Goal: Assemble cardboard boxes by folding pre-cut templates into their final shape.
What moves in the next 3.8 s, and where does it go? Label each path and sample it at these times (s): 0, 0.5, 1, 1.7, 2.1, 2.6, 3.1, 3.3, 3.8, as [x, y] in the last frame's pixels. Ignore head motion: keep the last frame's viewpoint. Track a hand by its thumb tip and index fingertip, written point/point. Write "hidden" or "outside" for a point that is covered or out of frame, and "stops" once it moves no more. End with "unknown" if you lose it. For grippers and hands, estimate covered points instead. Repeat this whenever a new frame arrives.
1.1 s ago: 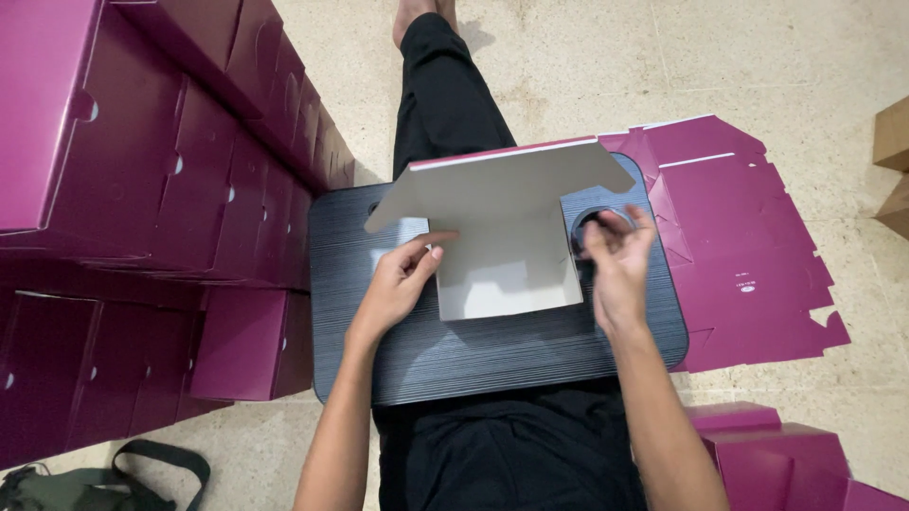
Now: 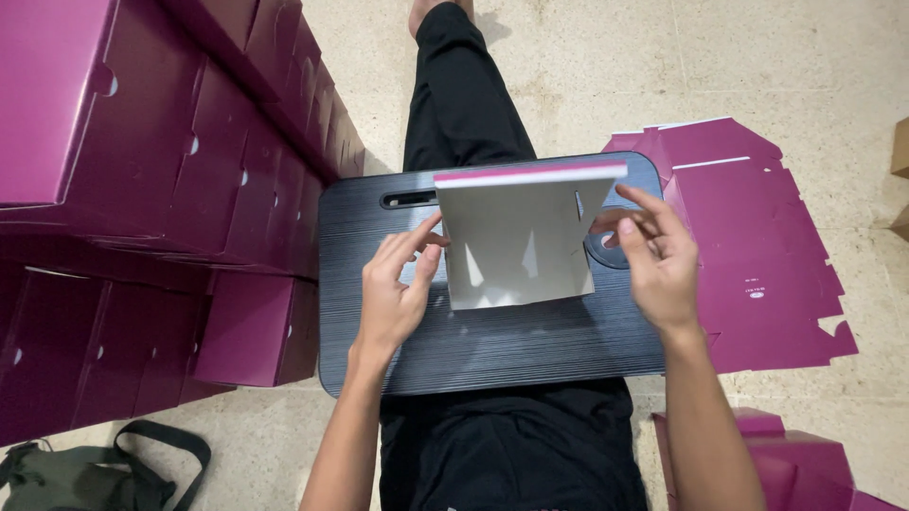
magenta cardboard box: [520, 238] [522, 246] [519, 244] [518, 244] [519, 242] [517, 242] [524, 250] [512, 269] [259, 413]
left hand: [437, 243]/[440, 211] [422, 262]/[442, 246] [459, 295]/[454, 265] [465, 311]/[463, 295] [454, 299]/[464, 293] [464, 300]/[460, 280] [472, 269]/[429, 221] [443, 295]/[395, 238] [183, 444]/[139, 412]
right hand: [625, 221]/[623, 187] [623, 247]/[606, 228] [597, 275]/[596, 253] [583, 296]/[581, 285] [583, 290]/[578, 287] [590, 287]/[583, 282] [593, 231]/[589, 189] [589, 233]/[578, 190] [376, 342]/[361, 306]

